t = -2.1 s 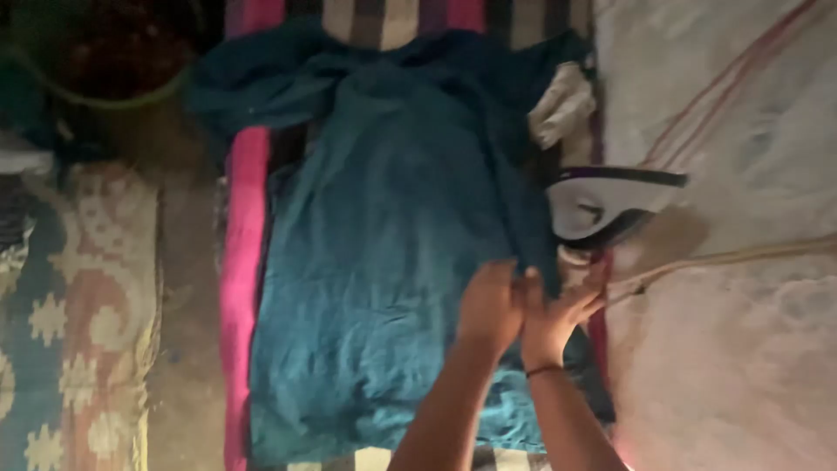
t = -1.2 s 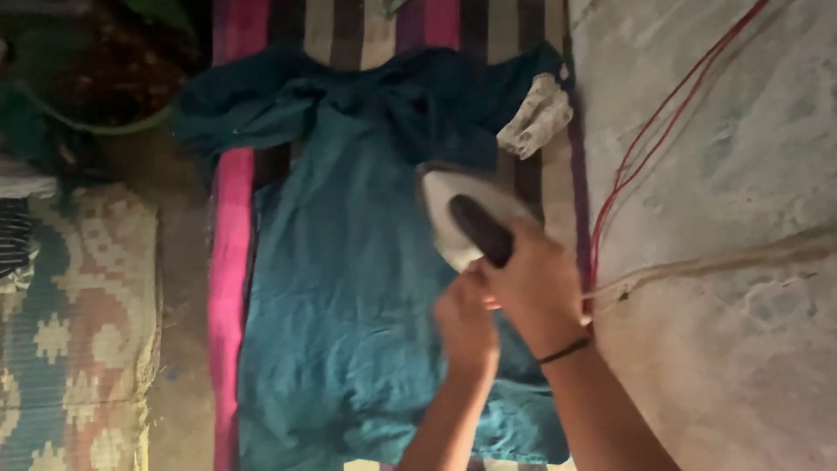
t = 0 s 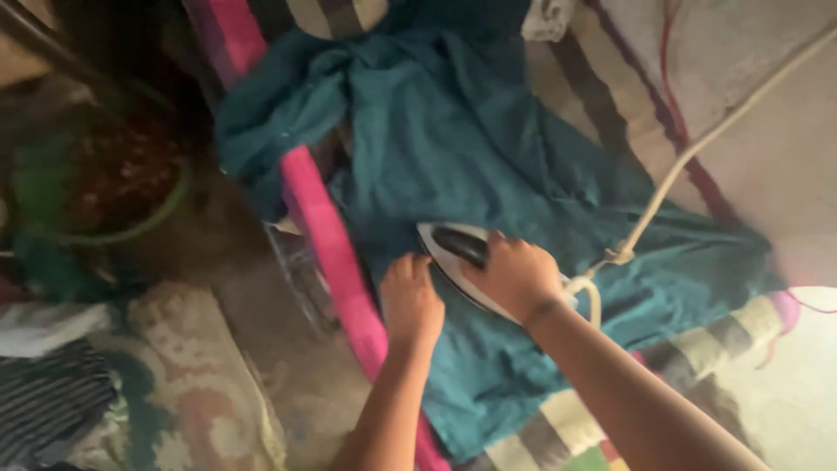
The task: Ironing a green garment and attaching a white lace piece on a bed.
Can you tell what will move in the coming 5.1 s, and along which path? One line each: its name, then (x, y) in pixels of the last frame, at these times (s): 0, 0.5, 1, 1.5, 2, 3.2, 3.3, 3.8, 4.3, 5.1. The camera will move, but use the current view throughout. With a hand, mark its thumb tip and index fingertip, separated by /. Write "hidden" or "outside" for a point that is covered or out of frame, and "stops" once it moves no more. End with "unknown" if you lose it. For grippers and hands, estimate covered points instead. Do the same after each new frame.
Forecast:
white clothes iron with black handle: (481, 266) (452, 267) (425, 298) (425, 303) (425, 287) (432, 349) (438, 376) (425, 309) (425, 368) (433, 434)
left hand: (426, 279)/(426, 257) (387, 252)/(388, 226) (368, 252)/(365, 223) (352, 253)/(353, 224) (354, 243)/(353, 217) (346, 240)/(343, 204) (348, 247)/(358, 215) (359, 249)/(365, 220) (356, 236)/(351, 210) (370, 262)/(376, 245)
right hand: (465, 262)/(494, 250) (438, 242)/(477, 231) (400, 266)/(436, 275) (401, 273)/(446, 261) (400, 253)/(436, 239) (402, 321)/(430, 286) (409, 349)/(440, 320) (397, 272)/(434, 249) (393, 331)/(427, 305) (415, 385)/(455, 373)

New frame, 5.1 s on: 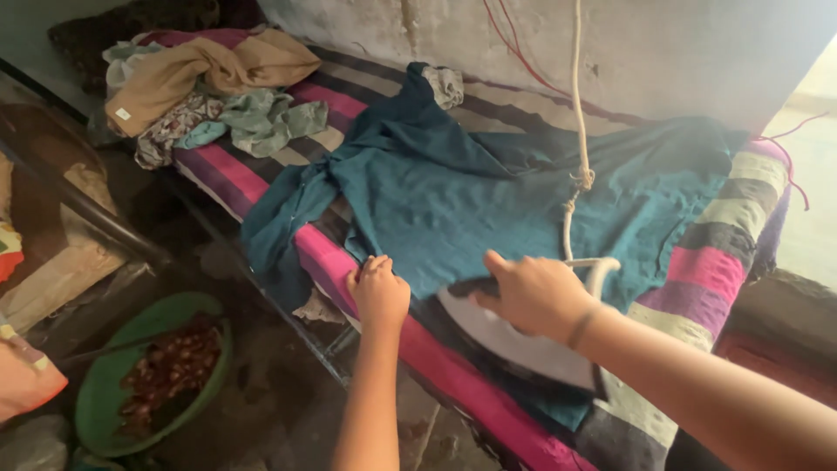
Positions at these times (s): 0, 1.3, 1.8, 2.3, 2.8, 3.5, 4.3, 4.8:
white clothes iron with black handle: (521, 335) (537, 282) (492, 258) (488, 258) (494, 267) (460, 247) (434, 244) (465, 243)
left hand: (390, 275)/(389, 261) (428, 293)/(410, 270) (427, 294)/(409, 273) (422, 294)/(405, 272) (405, 279)/(391, 263) (383, 275)/(369, 255) (378, 271)/(368, 249) (386, 269)/(371, 253)
right hand: (473, 300)/(502, 273) (497, 269)/(516, 233) (454, 245)/(473, 212) (448, 247)/(469, 216) (453, 255)/(466, 220) (425, 230)/(442, 199) (398, 232)/(413, 200) (429, 224)/(450, 195)

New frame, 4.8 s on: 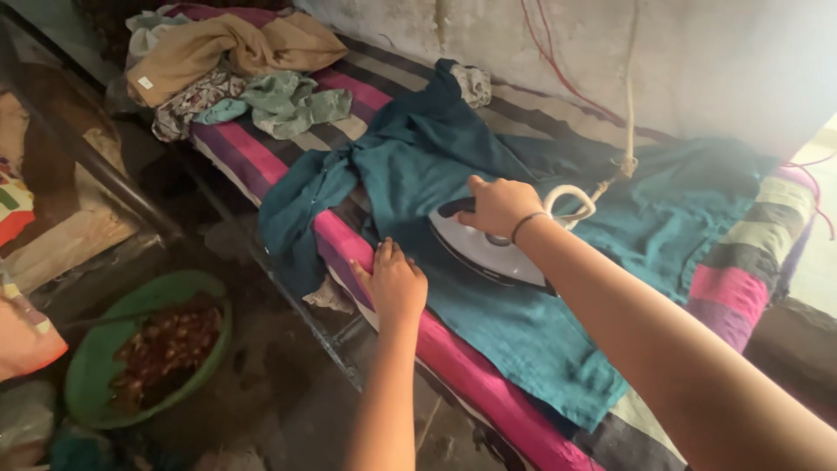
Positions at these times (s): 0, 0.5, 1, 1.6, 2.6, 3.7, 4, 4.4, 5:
white clothes iron with black handle: (492, 242) (520, 246) (527, 251) (553, 285) (585, 339) (583, 360) (568, 332) (569, 307) (567, 293)
left hand: (407, 262)/(392, 244) (419, 280)/(399, 254) (416, 288)/(400, 259) (438, 304)/(422, 272) (433, 312)/(420, 275) (431, 293)/(432, 265) (435, 310)/(428, 281) (448, 301)/(422, 280) (466, 301)/(447, 284)
right hand: (457, 219)/(479, 192) (484, 215)/(512, 193) (492, 224)/(520, 199) (514, 258)/(536, 225) (539, 320)/(561, 285) (535, 337)/(554, 299) (523, 292)/(552, 265) (529, 272)/(559, 246) (531, 269)/(556, 238)

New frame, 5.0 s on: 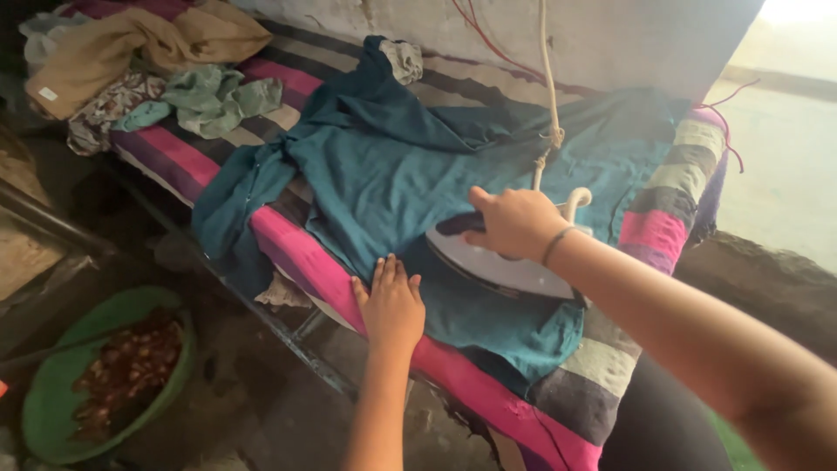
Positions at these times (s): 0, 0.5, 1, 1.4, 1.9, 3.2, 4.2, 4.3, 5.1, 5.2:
white clothes iron with black handle: (504, 258) (525, 262) (528, 262) (537, 256) (557, 281) (560, 267) (582, 278) (573, 305) (569, 310) (558, 325)
left hand: (415, 278)/(396, 263) (407, 283)/(395, 260) (407, 285)/(395, 261) (408, 286)/(394, 263) (409, 287)/(393, 263) (528, 371)/(538, 360) (461, 310)/(452, 278) stops
right hand: (468, 239)/(489, 207) (487, 251)/(502, 214) (489, 252)/(502, 218) (510, 255)/(508, 223) (525, 269)/(549, 257) (538, 250)/(553, 240) (561, 268)/(573, 257) (553, 290)/(566, 278) (550, 308)/(562, 295) (547, 319)/(560, 306)

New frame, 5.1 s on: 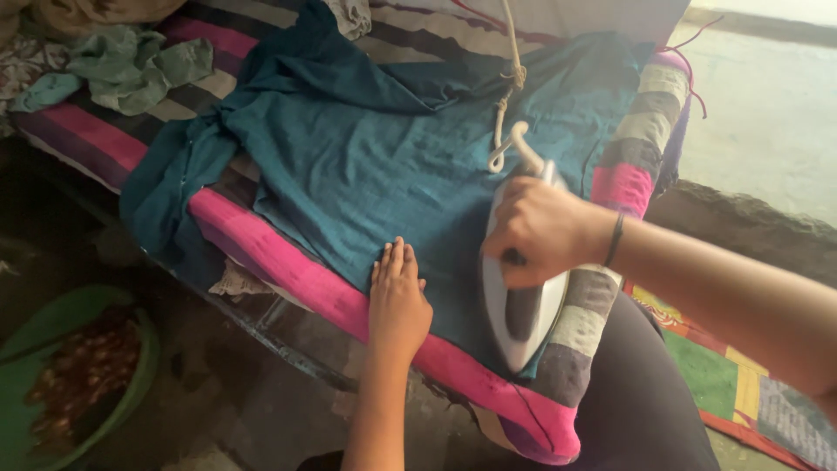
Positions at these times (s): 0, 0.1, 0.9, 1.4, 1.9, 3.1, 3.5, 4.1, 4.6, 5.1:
white clothes iron with black handle: (526, 275) (515, 291) (528, 248) (532, 218) (505, 218) (498, 224) (499, 214) (489, 199) (473, 183) (462, 196)
left hand: (419, 280)/(405, 246) (419, 282)/(405, 246) (417, 281)/(404, 248) (392, 285)/(376, 247) (373, 275)/(360, 246) (377, 264)/(353, 238) (374, 259)/(349, 237) (378, 255)/(351, 233) stops
right hand: (507, 274)/(518, 259) (504, 286)/(516, 271) (510, 235)/(518, 221) (504, 199)/(520, 189) (470, 200)/(491, 196) (463, 192)/(484, 199) (476, 203)/(470, 168) (454, 169)/(452, 137) (434, 156)/(438, 133) (421, 169)/(421, 146)

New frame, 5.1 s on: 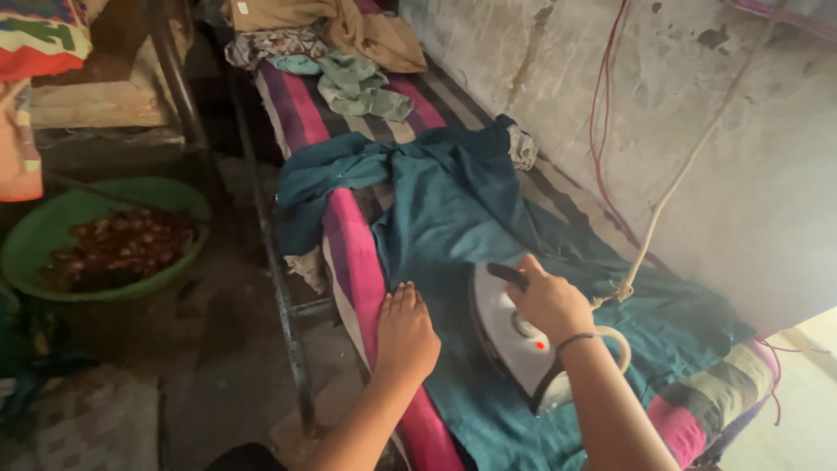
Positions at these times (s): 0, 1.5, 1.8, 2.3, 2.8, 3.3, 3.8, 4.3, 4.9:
white clothes iron with black handle: (523, 334) (506, 331) (501, 364) (462, 288) (493, 366) (473, 369) (467, 370) (493, 421) (487, 429)
left hand: (419, 319)/(411, 289) (423, 316)/(421, 286) (415, 310)/(410, 280) (401, 305)/(401, 271) (399, 288)/(393, 262) (397, 289)/(391, 266) (382, 290)/(387, 260) (381, 297)/(388, 264) (389, 289)/(394, 263)
right hand: (508, 288)/(520, 271) (488, 284)/(503, 266) (485, 312)/(500, 291) (441, 254)/(456, 235) (467, 332)/(476, 304) (448, 336)/(452, 306) (443, 332)/(454, 301) (466, 379)/(471, 342) (470, 386)/(487, 355)

